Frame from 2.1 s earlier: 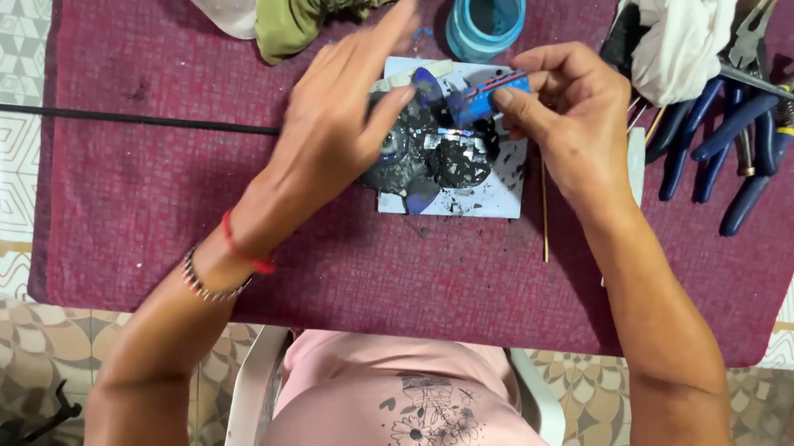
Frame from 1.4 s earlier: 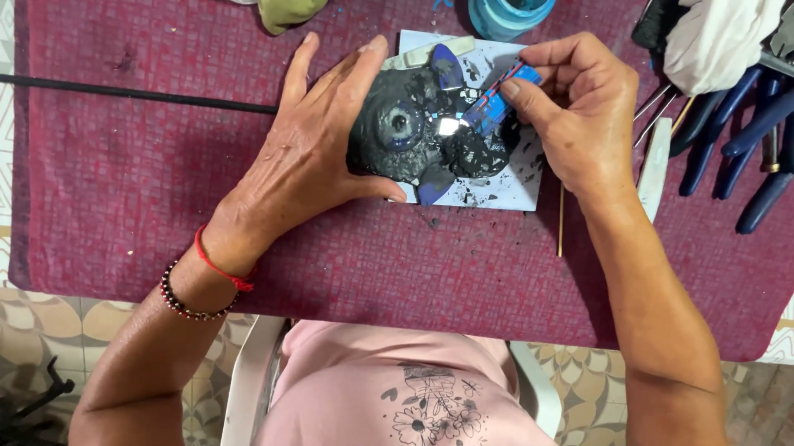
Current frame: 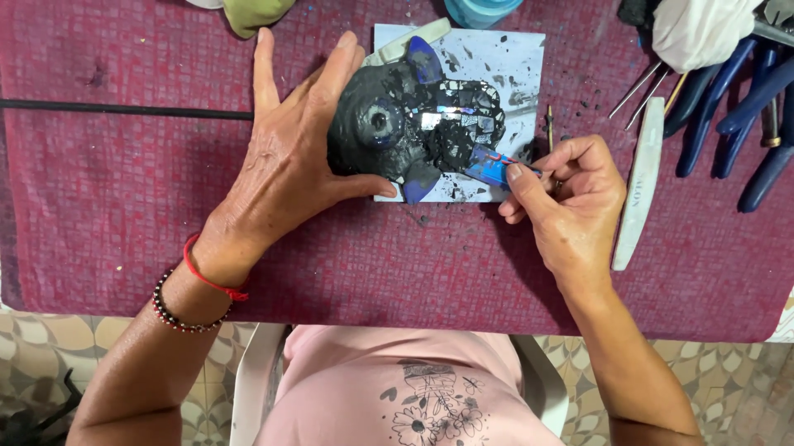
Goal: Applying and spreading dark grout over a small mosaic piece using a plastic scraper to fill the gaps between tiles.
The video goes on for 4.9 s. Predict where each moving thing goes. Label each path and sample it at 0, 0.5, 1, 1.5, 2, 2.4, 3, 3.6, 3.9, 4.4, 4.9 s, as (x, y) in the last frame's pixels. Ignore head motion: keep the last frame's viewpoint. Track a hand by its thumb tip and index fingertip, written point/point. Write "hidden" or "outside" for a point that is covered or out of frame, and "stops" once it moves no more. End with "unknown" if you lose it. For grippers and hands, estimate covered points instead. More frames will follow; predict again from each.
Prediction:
blue plastic scraper card: (499, 168) (477, 166) (473, 167) (468, 190) (464, 187) (458, 181) (447, 162) (478, 139) (541, 34) outside outside
left hand: (405, 195)/(345, 46) (409, 193)/(339, 42) (406, 193)/(336, 38) (409, 194)/(343, 43) (405, 194)/(339, 43) (403, 192)/(340, 44) (404, 191)/(340, 42) (411, 207)/(328, 20) (425, 200)/outside (445, 13)/outside (465, 23)/outside
right hand: (515, 166)/(552, 170) (488, 162)/(515, 175) (491, 160)/(521, 176) (486, 190)/(520, 197) (481, 188)/(515, 205) (469, 176)/(496, 192) (460, 163)/(491, 174) (496, 148)/(524, 162) (565, 46)/(563, 24) outside outside

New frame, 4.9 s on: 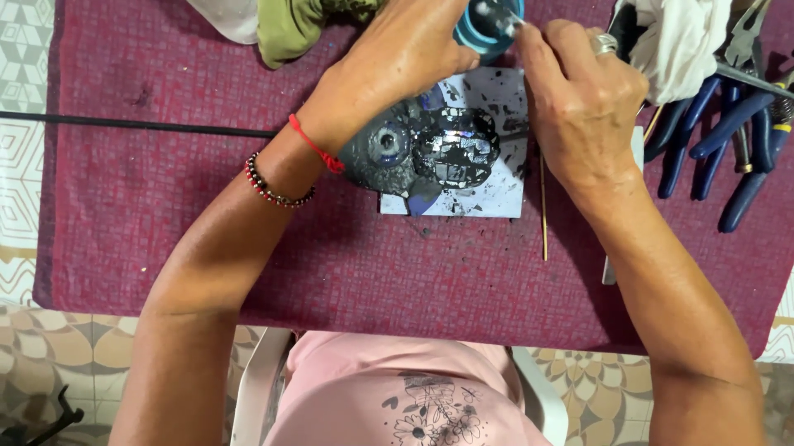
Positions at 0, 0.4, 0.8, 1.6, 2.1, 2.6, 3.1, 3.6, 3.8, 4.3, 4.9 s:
blue plastic scraper card: (499, 19) (536, 57) (528, 141) (498, 150) (469, 146) (454, 145) (474, 106) (443, 107) (437, 110) (438, 121) (438, 143)
left hand: (463, 57)/(462, 14) (460, 61)/(461, 17) (365, 140)/(348, 82) (382, 184)/(339, 95) stops
right hand: (530, 24)/(529, 25) (569, 65)/(573, 68) (545, 135)/(562, 125) (513, 142)/(523, 131) (486, 140)/(494, 132) (469, 137)/(476, 132) (487, 81)/(504, 64) (451, 75)/(464, 65) (439, 80)/(448, 70) (440, 93)/(446, 83) (448, 116)/(458, 110)

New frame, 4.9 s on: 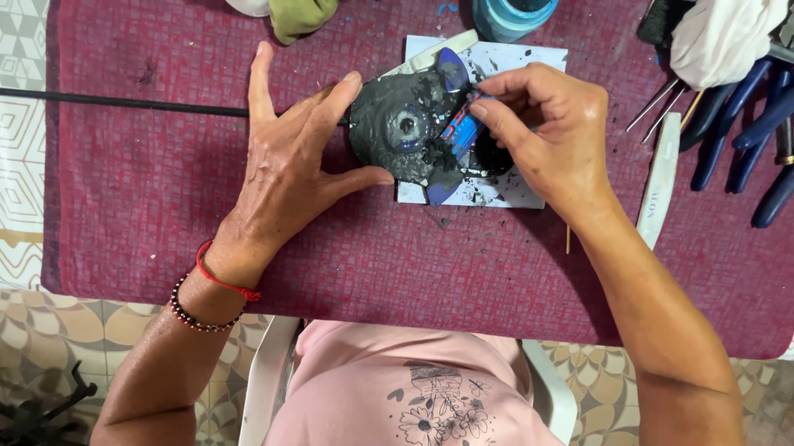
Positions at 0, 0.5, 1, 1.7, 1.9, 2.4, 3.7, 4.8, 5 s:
blue plastic scraper card: (460, 130) (495, 156) (483, 196) (466, 192) (458, 184) (452, 178) (579, 20) (494, 52) (463, 39)
left hand: (399, 173)/(353, 78) (401, 172)/(359, 84) stops
right hand: (472, 100)/(484, 94) (518, 143)/(535, 139) (509, 198)/(530, 200) (493, 197)/(510, 208) (483, 188)/(498, 198) (473, 192)/(491, 197) (617, 24)/(624, 11) (502, 48)/(528, 41) (471, 9)/(484, 33)

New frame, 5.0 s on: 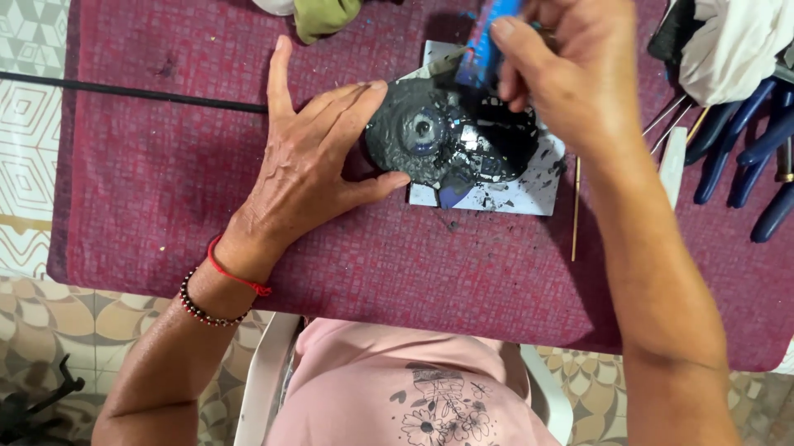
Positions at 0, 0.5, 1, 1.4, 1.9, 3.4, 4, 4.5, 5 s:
blue plastic scraper card: (484, 47) (460, 44) (460, 47) (470, 52) (475, 46) (464, 75) (484, 103) (502, 107) (487, 103)
right hand: (493, 18)/(506, 41) (466, 17)/(480, 36) (469, 28)/(466, 26) (482, 28)/(486, 21) (489, 34)/(486, 22) (467, 58)/(467, 30) (491, 92)/(503, 70) (504, 97)/(525, 78) (491, 88)/(512, 70)

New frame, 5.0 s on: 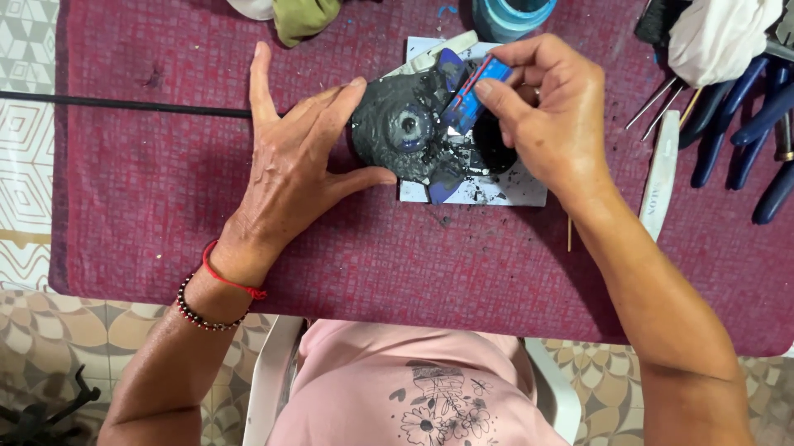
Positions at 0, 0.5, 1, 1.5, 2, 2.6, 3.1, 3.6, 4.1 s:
blue plastic scraper card: (473, 97) (471, 121) (475, 135) (490, 185) (465, 192) (451, 200) (445, 182) (448, 202) (448, 187)
right hand: (475, 81)/(495, 62) (472, 109)/(493, 94) (488, 121)/(497, 108) (510, 183)/(523, 163) (490, 211)/(488, 215) (463, 222)/(464, 229) (460, 208)/(458, 212) (461, 225)/(460, 233) (466, 216)/(464, 217)

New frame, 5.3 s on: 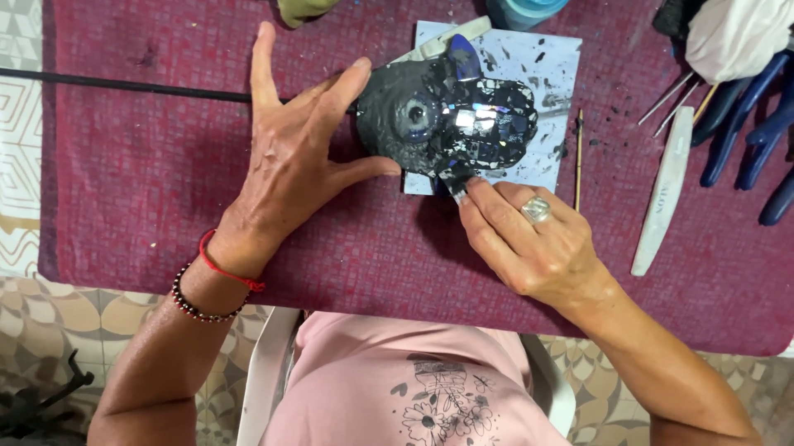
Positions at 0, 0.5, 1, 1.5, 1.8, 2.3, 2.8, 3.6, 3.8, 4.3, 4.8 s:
blue plastic scraper card: (457, 186) (445, 163) (448, 163) (461, 159) (555, 113) (555, 105) (556, 101) (551, 127) (550, 128) (490, 124) (490, 130)
right hand: (471, 198)/(469, 205) (460, 190)/(455, 186) (460, 195)/(452, 188) (478, 179)/(478, 176) (570, 109)/(600, 90) (567, 101)/(599, 97) (575, 91)/(601, 93) (575, 114)/(594, 116) (574, 119)/(594, 121) (508, 122)/(530, 123) (514, 121)/(529, 120)

